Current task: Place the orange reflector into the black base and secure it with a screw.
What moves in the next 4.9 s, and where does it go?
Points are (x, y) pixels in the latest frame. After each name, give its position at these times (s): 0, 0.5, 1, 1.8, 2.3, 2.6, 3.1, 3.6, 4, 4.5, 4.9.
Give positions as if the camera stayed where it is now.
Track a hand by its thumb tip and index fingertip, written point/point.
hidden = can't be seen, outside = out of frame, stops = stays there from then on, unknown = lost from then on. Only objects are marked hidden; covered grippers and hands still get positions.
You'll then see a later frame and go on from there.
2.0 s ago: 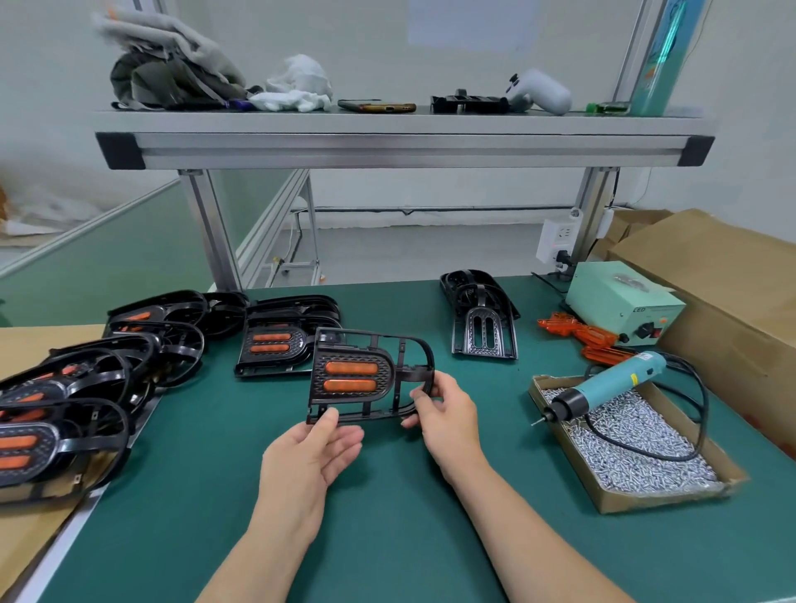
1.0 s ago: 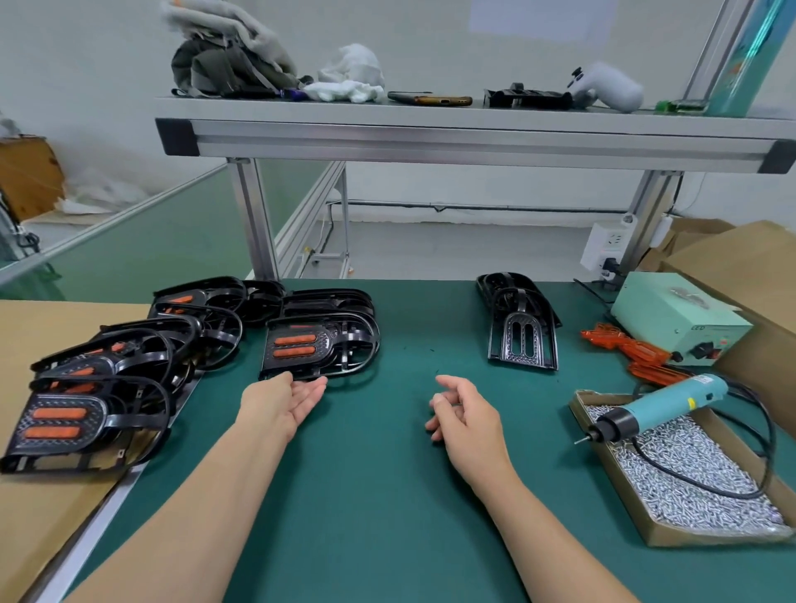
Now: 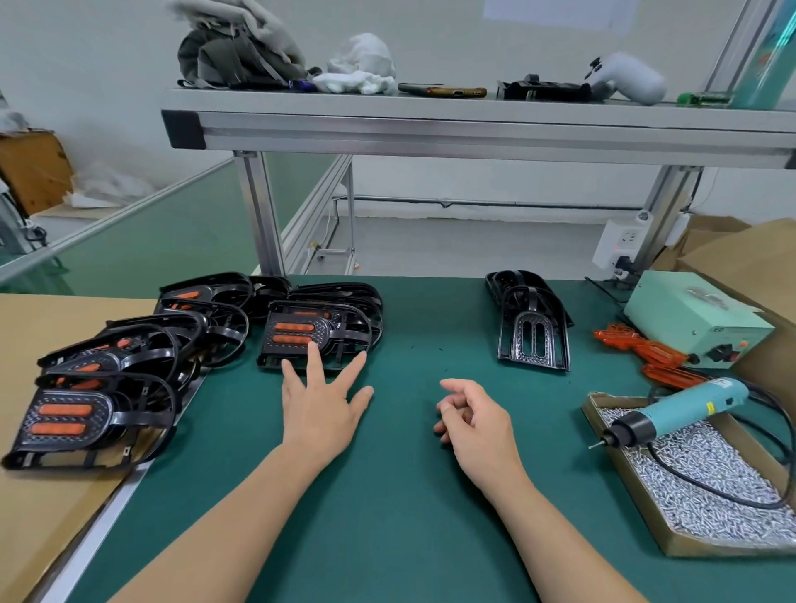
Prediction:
black slotted plastic base: (532, 329) (532, 329) (532, 329) (537, 337) (532, 339) (514, 359) (506, 406) (508, 404) (520, 400) (457, 427) (444, 438)
black slotted plastic base: (520, 285) (520, 285) (520, 285) (511, 285) (504, 282) (509, 292) (511, 329) (514, 340) (544, 362) stops
left hand: (366, 385)/(358, 346) (362, 383)/(348, 343) (373, 403)/(362, 406) (384, 403)/(367, 412) (387, 408)/(366, 412) (386, 405)/(365, 411) (384, 400)/(365, 410) (381, 398)/(364, 407) (377, 410)/(377, 420) (376, 410)/(393, 410) (433, 492)/(408, 402)
right hand: (448, 404)/(439, 385) (449, 405)/(439, 387) (450, 399)/(443, 381) (542, 269)/(545, 280) (546, 289)/(546, 306) (550, 309)/(542, 322) (529, 332)/(542, 356) (541, 357)/(532, 350) (545, 338)/(526, 325) (516, 405)/(504, 373) (488, 425)/(490, 383)

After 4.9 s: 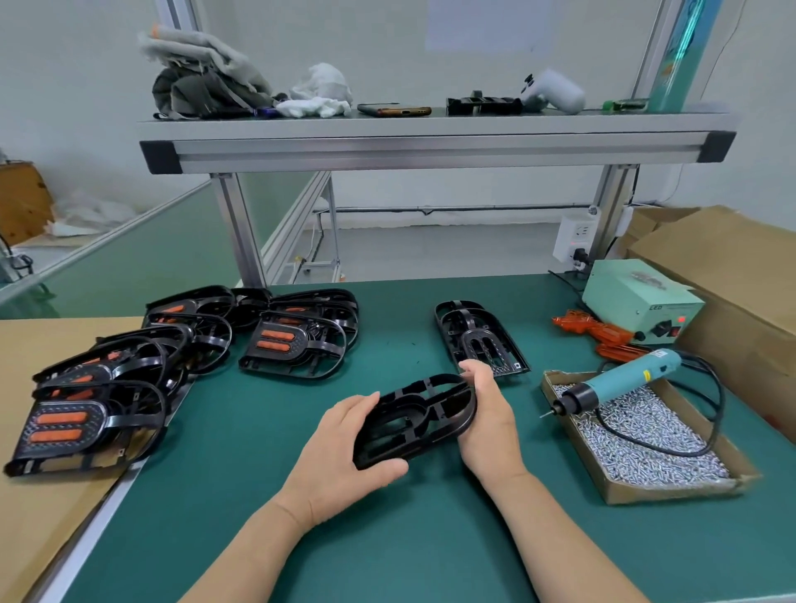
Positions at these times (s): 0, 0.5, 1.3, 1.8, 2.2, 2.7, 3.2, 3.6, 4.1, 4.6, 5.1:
black slotted plastic base: (414, 420) (413, 436) (416, 448) stops
orange reflector: hidden hidden (566, 322) (566, 324) (560, 335) (549, 326) (435, 370) (411, 397) (399, 415) stops
left hand: (401, 464)/(380, 390) (404, 481)/(376, 391) (412, 479)/(386, 392) (412, 476)/(384, 389) (413, 477)/(387, 390) (407, 461)/(389, 392) (399, 443)/(376, 387) (396, 436)/(371, 387) (399, 434)/(384, 407) (392, 433)/(380, 401) (394, 435)/(383, 397)
right hand: (454, 406)/(453, 367) (461, 393)/(439, 376) (577, 328)/(578, 300) (583, 332)/(561, 315) (567, 336)/(564, 336) (555, 330)/(541, 323) (445, 384)/(443, 355) (423, 411)/(418, 377) (410, 428)/(407, 392) (425, 422)/(420, 375) (429, 416)/(424, 405)

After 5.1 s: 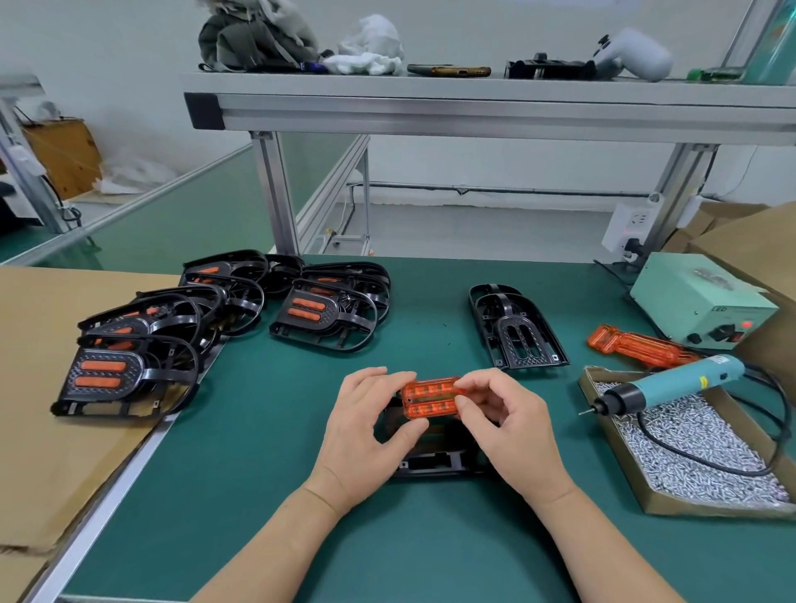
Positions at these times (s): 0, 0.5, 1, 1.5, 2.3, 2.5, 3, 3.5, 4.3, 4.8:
orange reflector: (434, 398) (431, 399) (422, 427) stops
teal electric screwdriver: (669, 384) (669, 384) (669, 384) (669, 384) (669, 384) (688, 384) (703, 375) (741, 356) (709, 343) (700, 337)
left hand: (423, 417)/(413, 376) (379, 399)/(385, 397) (390, 419)/(398, 423) (401, 426)/(402, 431) (399, 416)/(409, 419) (403, 412)/(409, 415) (556, 382)/(581, 374) (662, 458)/(637, 454) (636, 425)/(625, 425) (622, 409)/(611, 421)
right hand: (459, 400)/(455, 389) (453, 403)/(454, 401) (440, 413)/(441, 417) (435, 410)/(435, 414) (663, 378)/(701, 377) (667, 368)/(679, 375) (672, 349)/(662, 364) (702, 323)/(671, 337) (661, 307)/(632, 323) (663, 298)/(630, 313)

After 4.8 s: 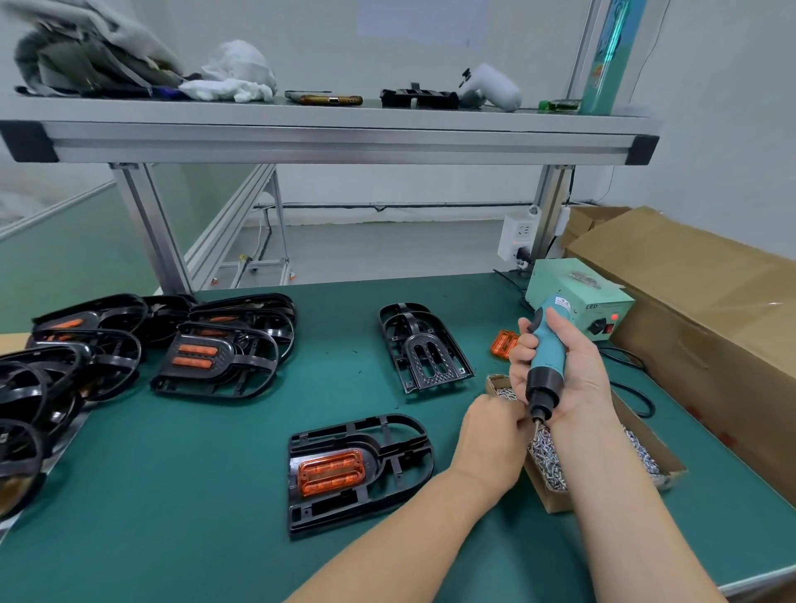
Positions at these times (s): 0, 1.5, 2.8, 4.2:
teal electric screwdriver: (549, 354) (457, 354) (448, 364) (456, 349)
small silver screw: hidden (365, 424) (358, 433) (359, 450)
left hand: (521, 414)/(513, 427) (362, 437)/(357, 431) (350, 442)/(359, 437) (348, 496)/(329, 445)
right hand: (540, 306)/(516, 322) (444, 315)/(457, 320) (433, 331)/(449, 333) (430, 322)/(446, 330)

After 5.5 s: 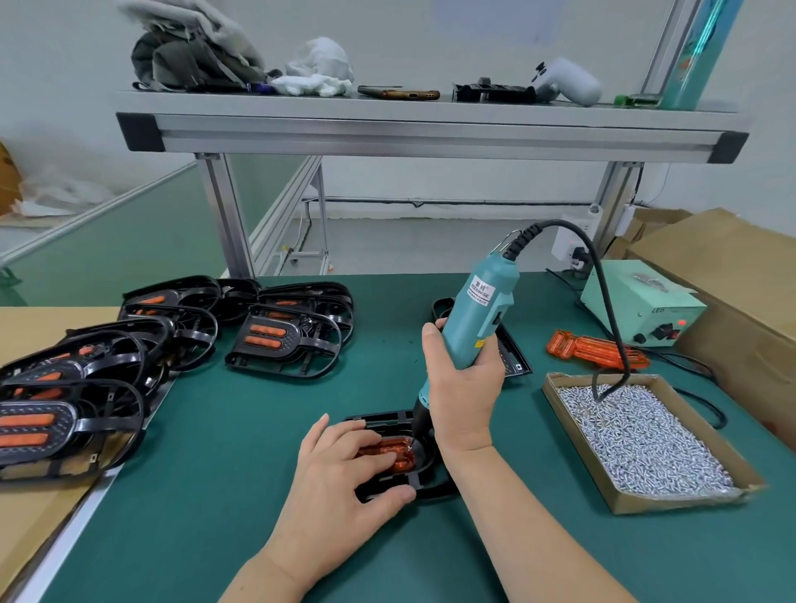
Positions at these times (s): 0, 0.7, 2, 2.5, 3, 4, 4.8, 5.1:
teal electric screwdriver: (469, 327) (470, 321) (573, 356) (579, 365) (585, 370) (591, 365) stops
small silver screw: hidden hidden hidden hidden hidden hidden (592, 390) (488, 383)
left hand: (415, 488)/(403, 460) (414, 489)/(403, 464) (411, 485)/(397, 460) (414, 484)/(397, 462) (415, 479)/(397, 461) (412, 487)/(395, 462) (402, 470)/(390, 448) (385, 457)/(381, 438)
right hand: (429, 324)/(440, 328) (418, 326)/(430, 337) (554, 337)/(565, 348) (557, 347)/(582, 360) (571, 352)/(599, 357) (586, 420)/(576, 421) (601, 398)/(595, 390) (492, 393)/(491, 384)

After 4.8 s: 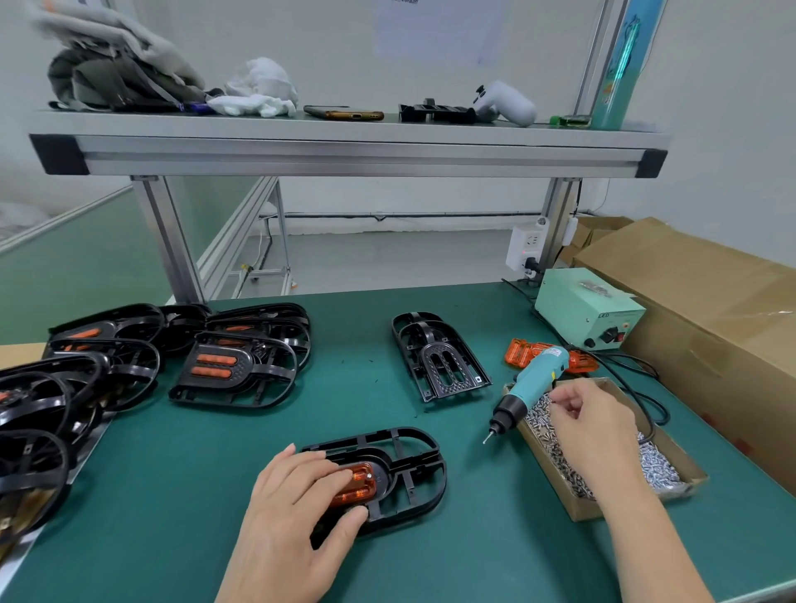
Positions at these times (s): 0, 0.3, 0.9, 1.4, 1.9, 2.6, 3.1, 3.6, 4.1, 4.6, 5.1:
teal electric screwdriver: (530, 388) (530, 388) (530, 388) (530, 388) (532, 382) (529, 362) (434, 373) (408, 377) (411, 383) (420, 384) (410, 383)
small silver screw: (547, 398) (445, 401) (320, 466) (326, 478) (327, 477) hidden hidden (324, 478) (320, 476) stops
left hand: (361, 501)/(350, 477) (343, 488)/(339, 468) (314, 476)/(319, 472) (319, 478)/(319, 484) (323, 480)/(323, 486) (318, 477)/(321, 484) (314, 484)/(315, 493) (320, 486)/(322, 493) (315, 483)/(318, 488) stops
right hand: (556, 405)/(550, 398) (450, 410)/(449, 402) (327, 466)/(328, 464) (469, 374)/(475, 376) (525, 374)/(536, 379) (509, 353)/(519, 359) (422, 328)/(406, 332) (386, 345)/(400, 348) (383, 350)/(395, 353) (386, 347)/(400, 349) (377, 348)/(391, 351)

